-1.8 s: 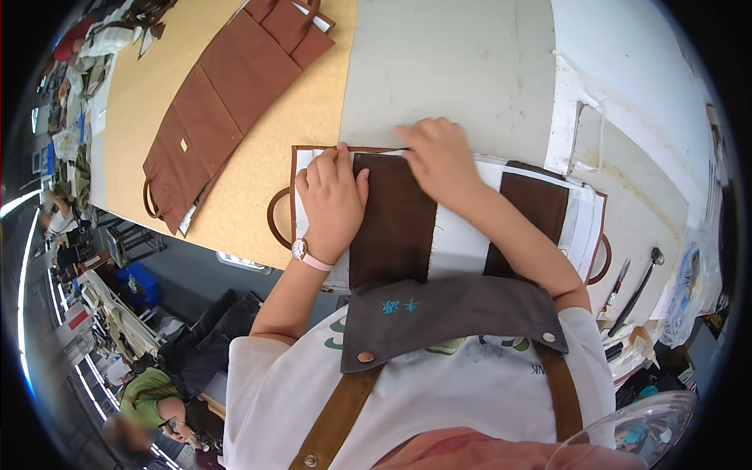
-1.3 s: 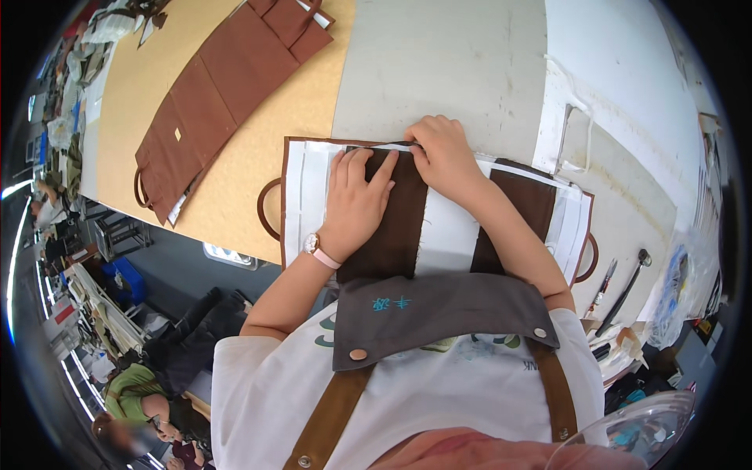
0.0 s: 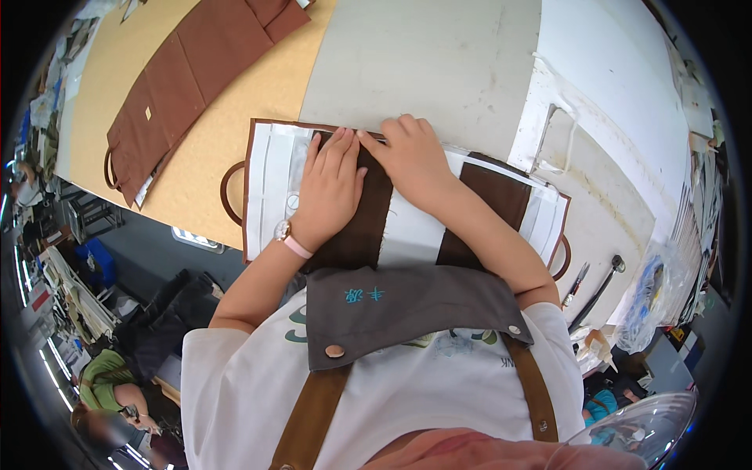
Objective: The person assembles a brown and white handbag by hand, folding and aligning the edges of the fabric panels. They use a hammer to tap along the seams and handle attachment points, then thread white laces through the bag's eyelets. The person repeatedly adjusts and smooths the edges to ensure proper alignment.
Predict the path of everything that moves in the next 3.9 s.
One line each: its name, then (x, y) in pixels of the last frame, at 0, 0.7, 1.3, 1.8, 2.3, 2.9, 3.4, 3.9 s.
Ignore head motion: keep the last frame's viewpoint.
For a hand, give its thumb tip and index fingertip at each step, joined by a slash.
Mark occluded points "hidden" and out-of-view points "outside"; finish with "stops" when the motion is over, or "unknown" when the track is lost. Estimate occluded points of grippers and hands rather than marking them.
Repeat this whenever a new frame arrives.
brown and white handbag panel: (414, 220) (414, 221) (399, 215) stops
left hand: (362, 167)/(360, 136) (374, 163)/(376, 131) (371, 149)/(361, 118) (385, 167)/(389, 131) (396, 169)/(399, 133) (400, 161)/(409, 136) (432, 181)/(440, 151) (423, 176)/(418, 135)
right hand: (384, 151)/(366, 133) (398, 161)/(394, 152) (400, 135)/(392, 125) (398, 156)/(393, 136) (435, 145)/(434, 141) (426, 162)/(421, 148) (460, 163)/(458, 159) (454, 178)/(454, 167)

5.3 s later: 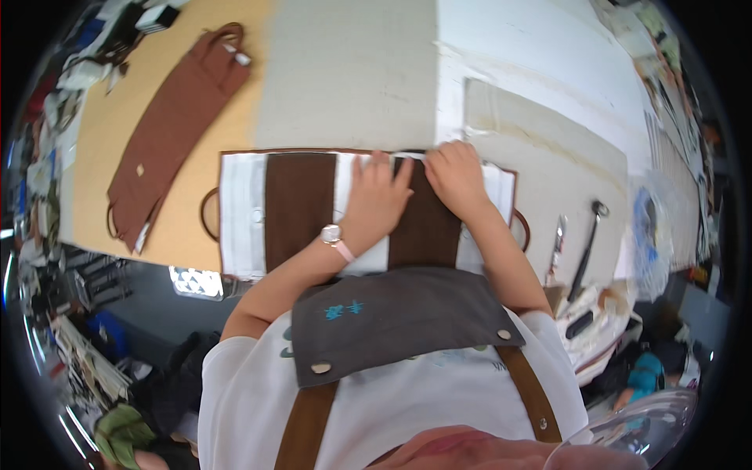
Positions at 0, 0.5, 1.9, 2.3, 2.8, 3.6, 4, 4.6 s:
brown and white handbag panel: (364, 221) (365, 206) (362, 215) stops
left hand: (406, 192)/(407, 159) (424, 189)/(416, 156) (419, 193)/(412, 160) (404, 194)/(417, 164) (399, 196)/(414, 166) (392, 186)/(393, 154) (387, 184)/(400, 158) (416, 205)/(421, 170)
right hand: (430, 166)/(431, 162) (437, 156)/(437, 152) (453, 158)/(452, 153) (443, 166)/(448, 148) (432, 167)/(428, 156) (420, 177)/(410, 164) (418, 184)/(415, 175) (443, 173)/(441, 164)

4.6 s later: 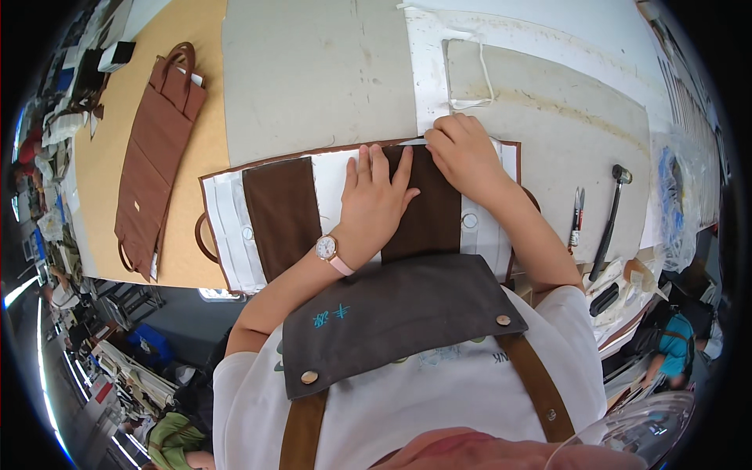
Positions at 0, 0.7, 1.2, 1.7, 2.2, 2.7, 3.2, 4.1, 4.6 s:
left hand: (411, 188)/(409, 150) (414, 182)/(414, 144) (411, 180)/(410, 144) (412, 180)/(412, 145) (428, 182)/(441, 146) (427, 181)/(432, 144) (400, 179)/(402, 142) (435, 174)/(446, 141) (443, 177)/(451, 143)
right hand: (436, 149)/(431, 139) (443, 154)/(435, 148) (440, 162)/(430, 147) (439, 157)/(423, 142) (448, 138)/(450, 137) (458, 162)/(455, 153) (453, 156)/(441, 141) (469, 162)/(462, 153) (484, 151)/(478, 139)

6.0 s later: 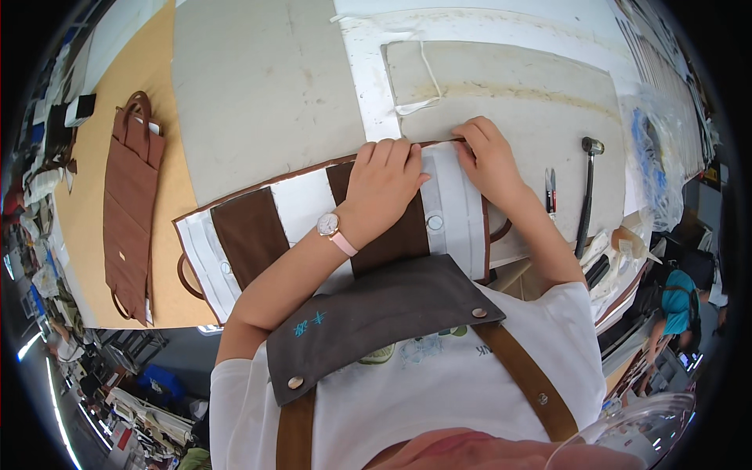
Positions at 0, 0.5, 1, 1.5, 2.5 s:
left hand: (422, 178)/(420, 150) (418, 171)/(430, 149) (421, 169)/(433, 142) (410, 168)/(434, 145) (419, 163)/(438, 144)
right hand: (459, 145)/(458, 136) (459, 141)/(457, 132) (463, 143)/(460, 135) (464, 151)/(463, 143) (458, 171)/(449, 149)

